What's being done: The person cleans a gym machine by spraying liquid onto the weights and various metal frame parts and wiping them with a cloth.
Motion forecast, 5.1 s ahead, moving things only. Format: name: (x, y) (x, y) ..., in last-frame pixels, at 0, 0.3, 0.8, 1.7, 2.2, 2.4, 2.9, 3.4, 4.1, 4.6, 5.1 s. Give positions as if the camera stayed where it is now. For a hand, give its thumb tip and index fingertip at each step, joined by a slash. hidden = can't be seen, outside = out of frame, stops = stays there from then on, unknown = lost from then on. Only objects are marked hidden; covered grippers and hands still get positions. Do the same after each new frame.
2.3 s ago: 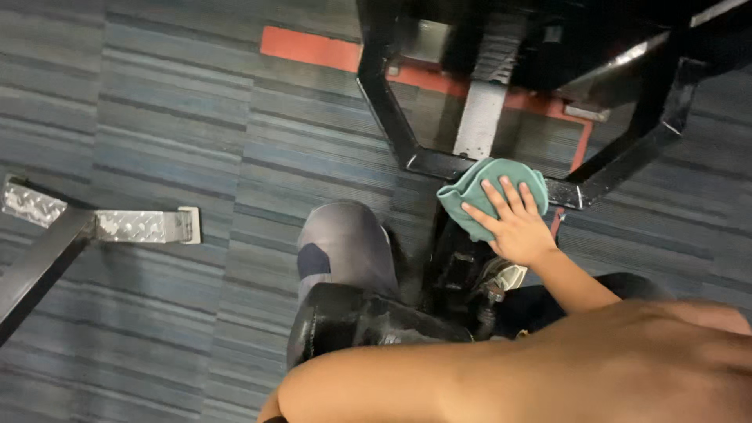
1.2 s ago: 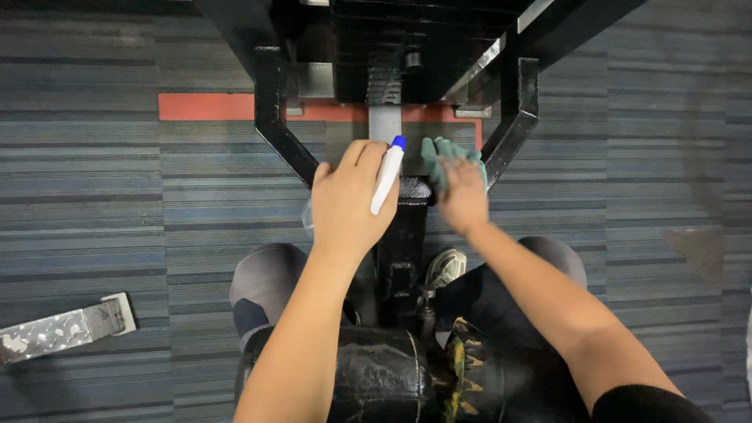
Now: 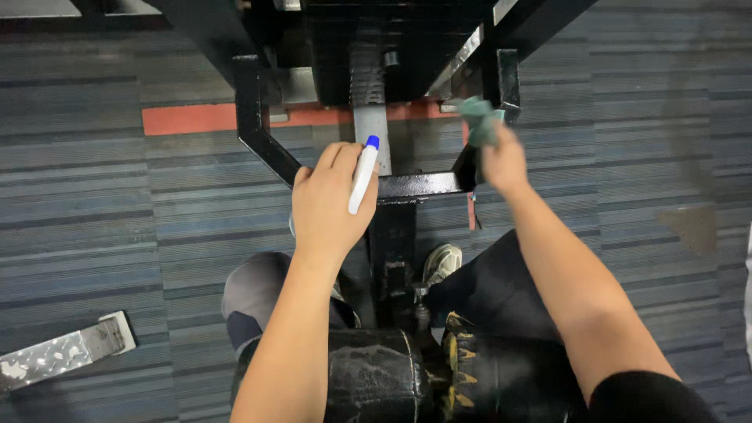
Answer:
green cleaning cloth: (478, 122) (451, 159) (481, 131) (501, 75) (498, 88) (480, 135) (503, 102) (508, 60) (457, 206) (560, 163) (450, 200)
clear spray bottle with white and blue head: (360, 181) (364, 181) (363, 180) (362, 181) (361, 185) (361, 184) (365, 187) (372, 186) (388, 189) (374, 221) (386, 252)
left hand: (375, 172)/(367, 158) (381, 172)/(371, 160) (380, 167)/(371, 157) (375, 172)/(366, 160) (379, 173)/(367, 161) (379, 173)/(369, 163) (384, 174)/(371, 162) (384, 176)/(375, 165) (405, 188)/(396, 173) (400, 217)/(389, 201) (427, 254)/(416, 242)
right hand: (485, 149)/(487, 124) (420, 185)/(427, 161) (521, 109)/(494, 117) (477, 127)/(488, 108) (468, 133)/(485, 123) (452, 181)/(466, 180) (483, 132)/(499, 100) (496, 77)/(523, 55) (501, 179)/(483, 189) (563, 193)/(549, 155) (444, 218)/(438, 181)

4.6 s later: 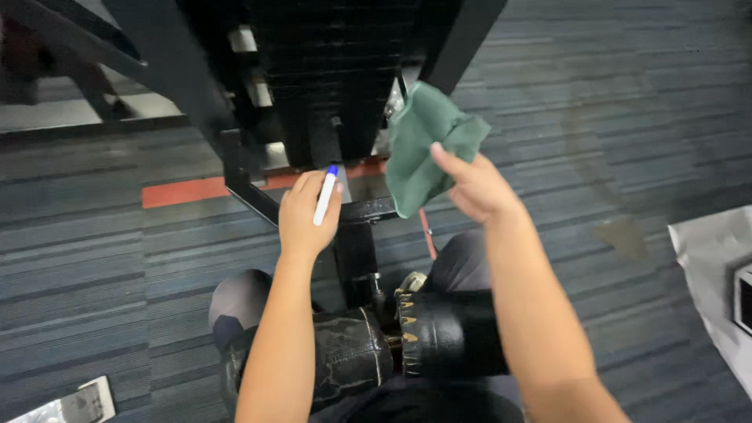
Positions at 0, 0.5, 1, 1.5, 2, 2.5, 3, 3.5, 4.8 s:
green cleaning cloth: (428, 143) (374, 183) (373, 187) (386, 174) (374, 214) (368, 190) (387, 172) (354, 195) (364, 204)
clear spray bottle with white and blue head: (324, 200) (332, 212) (345, 215) (347, 219) (347, 223) (348, 242) (330, 228) (324, 221) (344, 223)
left hand: (341, 193)/(334, 187) (358, 208)/(352, 205) (365, 216)/(356, 212) (366, 222)/(361, 215) (364, 227)/(358, 219) (362, 252)/(362, 242) (338, 236)/(338, 225) (340, 225)/(348, 213) (348, 231)/(355, 216)
right hand: (429, 156)/(425, 143) (377, 202)/(372, 183) (388, 192)/(374, 188) (398, 172)/(400, 156) (368, 203)/(353, 199) (382, 179)/(371, 167) (413, 157)/(407, 145) (370, 200)/(356, 190) (384, 211)/(354, 185)

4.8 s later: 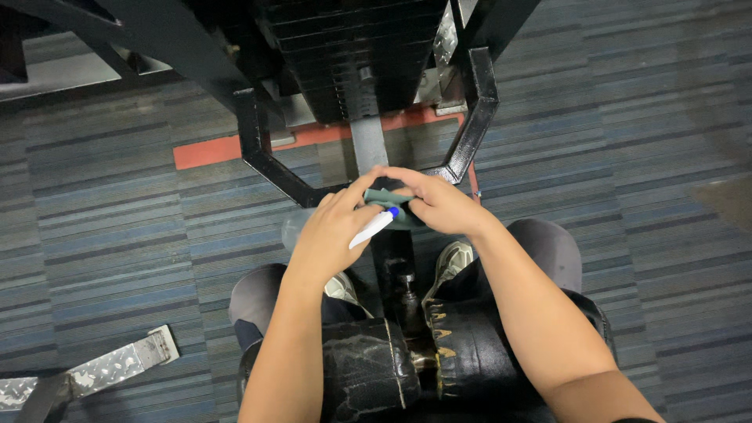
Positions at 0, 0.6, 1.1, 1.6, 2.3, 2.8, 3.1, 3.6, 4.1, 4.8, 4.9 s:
green cleaning cloth: (392, 203) (395, 197) (396, 207) (389, 194) (386, 178) (397, 189) (430, 201) (445, 223) (441, 160) stops
clear spray bottle with white and blue head: (367, 230) (372, 231) (356, 225) (355, 218) (345, 214) (342, 217) (339, 231) (336, 228) (363, 228) (368, 237) (367, 235)
left hand: (371, 240)/(380, 221) (376, 239)/(385, 223) (356, 234)/(363, 218) (353, 227)/(361, 210) (347, 222)/(349, 206) (363, 225)/(364, 210) (371, 240)/(372, 226) (367, 229)/(374, 216) (391, 231)/(376, 213) (397, 244)/(378, 242) (394, 243)/(379, 240)
right hand: (418, 211)/(380, 177) (418, 199)/(393, 162) (424, 209)/(407, 197) (424, 196)/(403, 192) (411, 188)/(416, 182) (418, 175)/(415, 166) (445, 163)/(427, 153) (478, 150)/(432, 153) (491, 146)/(434, 138) (529, 146)/(456, 119) (532, 146)/(457, 117)

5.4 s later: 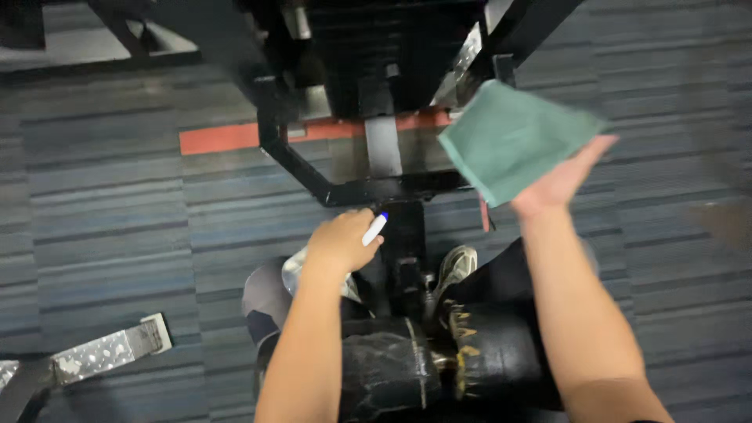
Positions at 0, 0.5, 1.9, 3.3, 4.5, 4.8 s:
green cleaning cloth: (515, 141) (403, 191) (273, 144) (276, 105) (444, 161) (487, 89)
clear spray bottle with white and blue head: (358, 241) (333, 254) (323, 184) (345, 190) stops
left hand: (380, 247)/(371, 238) (375, 242)/(372, 234) (329, 181)/(310, 157) (356, 182)/(341, 164) (347, 166)/(342, 161) (350, 171)/(343, 161)
right hand: (623, 141)/(530, 100) (415, 247)/(384, 217) (280, 193)/(267, 176) (280, 142)/(265, 119) (461, 186)/(439, 177) (501, 125)/(487, 98)

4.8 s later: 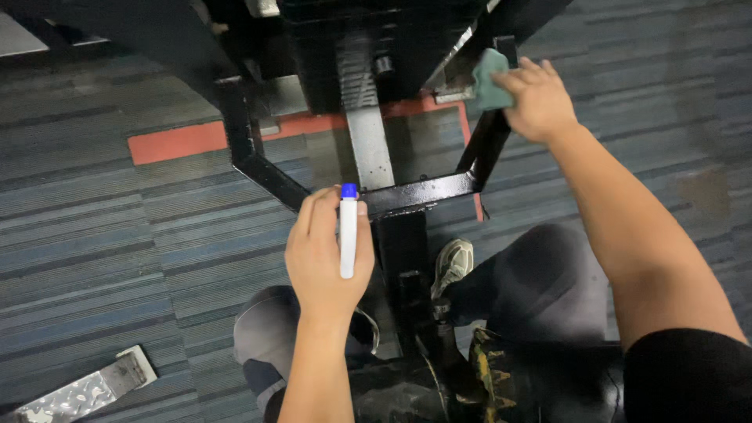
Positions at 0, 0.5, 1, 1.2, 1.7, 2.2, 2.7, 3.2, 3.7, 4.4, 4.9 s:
green cleaning cloth: (491, 81) (485, 64) (480, 152) (510, 91) (470, 176) (438, 244) (424, 210) (424, 198) (408, 219) (399, 209) (545, 274)
clear spray bottle with white and blue head: (348, 235) (357, 242) (359, 240) (362, 238) (360, 234) (362, 224) (359, 226) (354, 225) (354, 226) (358, 227) (417, 282)
left hand: (359, 216)/(347, 202) (368, 219)/(356, 207) (371, 217)/(360, 202) (378, 214)/(369, 205) (375, 211)/(367, 207) (370, 208)/(365, 203) (367, 208)/(360, 204) (362, 205)/(356, 200) (364, 203)/(357, 199) (369, 207)/(358, 200) (457, 270)/(429, 243)
right hand: (507, 122)/(491, 91) (497, 103)/(475, 76) (487, 209)/(461, 169) (493, 135)/(494, 90) (510, 147)/(485, 148) (455, 192)/(448, 206) (420, 247)/(421, 219) (412, 254)/(394, 214) (405, 250)/(384, 244) (401, 252)/(371, 247) (596, 259)/(553, 241)

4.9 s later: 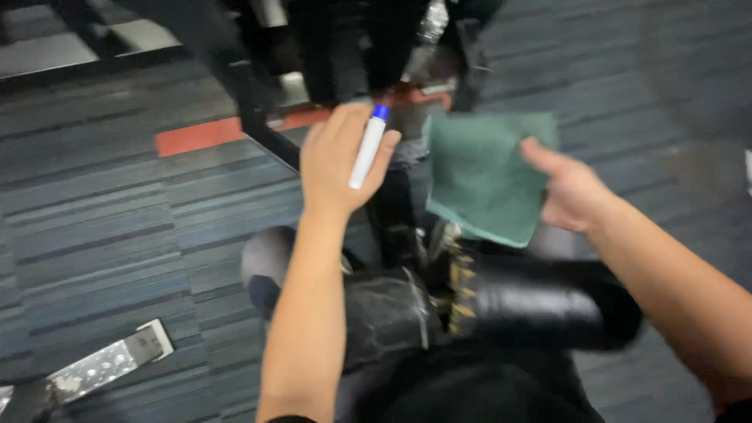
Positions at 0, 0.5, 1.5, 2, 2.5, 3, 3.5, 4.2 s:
green cleaning cloth: (488, 176) (671, 268) (499, 295) (335, 355) (427, 217) (348, 295) (301, 290) (388, 291)
clear spray bottle with white and blue head: (367, 152) (469, 371) (386, 415) outside outside outside outside outside
left hand: (394, 138)/(373, 120) (491, 352)/(484, 340) (390, 396)/(394, 385) outside outside outside outside outside
right hand: (519, 148)/(495, 153) (636, 359)/(644, 310) (473, 335)/(453, 295) (376, 355)/(341, 358) (440, 306)/(427, 261) (330, 357)/(299, 322) (254, 347)/(273, 316) (330, 336)/(338, 300)

